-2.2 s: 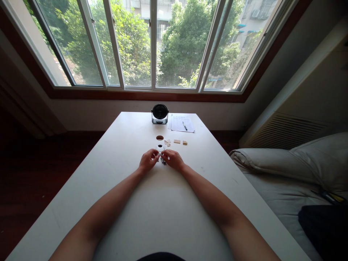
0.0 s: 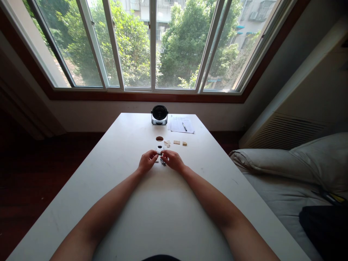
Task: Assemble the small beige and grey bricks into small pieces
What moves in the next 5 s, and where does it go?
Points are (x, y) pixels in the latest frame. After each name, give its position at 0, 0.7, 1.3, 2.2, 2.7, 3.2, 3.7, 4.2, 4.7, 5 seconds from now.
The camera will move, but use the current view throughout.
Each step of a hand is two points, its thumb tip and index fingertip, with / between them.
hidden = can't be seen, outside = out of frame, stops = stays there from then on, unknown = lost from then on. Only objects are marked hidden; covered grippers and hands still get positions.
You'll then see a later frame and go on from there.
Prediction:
grey brick strip: (160, 154) (187, 139) (193, 145) stops
left hand: (158, 155)/(159, 155) (159, 157)/(159, 159) (158, 157)/(159, 159) (158, 157)/(159, 159) (154, 157)/(156, 156) (163, 166)/(167, 161) (160, 162)/(162, 160) stops
right hand: (162, 157)/(161, 154) (189, 141)/(188, 139) (196, 147)/(196, 145) (194, 145)/(194, 145) (195, 143)/(195, 143) (194, 146)/(193, 145) (165, 161)/(165, 160) stops

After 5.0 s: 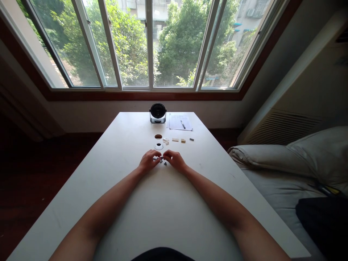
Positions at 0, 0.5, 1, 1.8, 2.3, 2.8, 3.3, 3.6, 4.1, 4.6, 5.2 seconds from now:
grey brick strip: (163, 157) (162, 156) (161, 155) (162, 155) (163, 155) (162, 156) (163, 155) (163, 155) (163, 156) (173, 147) (190, 146)
right hand: (164, 157)/(164, 157) (163, 156)/(163, 156) (163, 159)/(161, 157) (164, 158)/(163, 156) (166, 157)/(164, 156) (165, 158)/(164, 157) (165, 157)/(164, 157) (165, 157)/(164, 158) (165, 158)/(164, 158) (175, 149)/(174, 149) (195, 146)/(193, 145)

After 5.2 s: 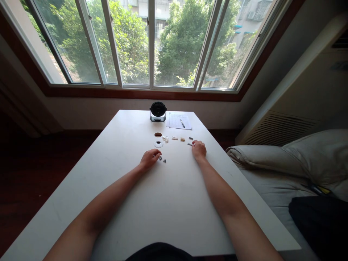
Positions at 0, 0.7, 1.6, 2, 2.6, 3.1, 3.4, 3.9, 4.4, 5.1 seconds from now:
left hand: (160, 154)/(162, 156) (159, 154)/(161, 155) (158, 155)/(160, 157) (158, 155)/(160, 157) (159, 155)/(160, 157) (157, 154)/(159, 155) (151, 154)/(156, 154) (154, 155)/(156, 155) stops
right hand: (194, 145)/(193, 144) (189, 146)/(189, 143) (191, 142)/(191, 138) (192, 141)/(191, 137) (194, 141)/(192, 140) (192, 141)/(190, 139) (192, 141)/(190, 139) (195, 139)/(192, 138) (165, 149)/(162, 148) (164, 153)/(162, 151)

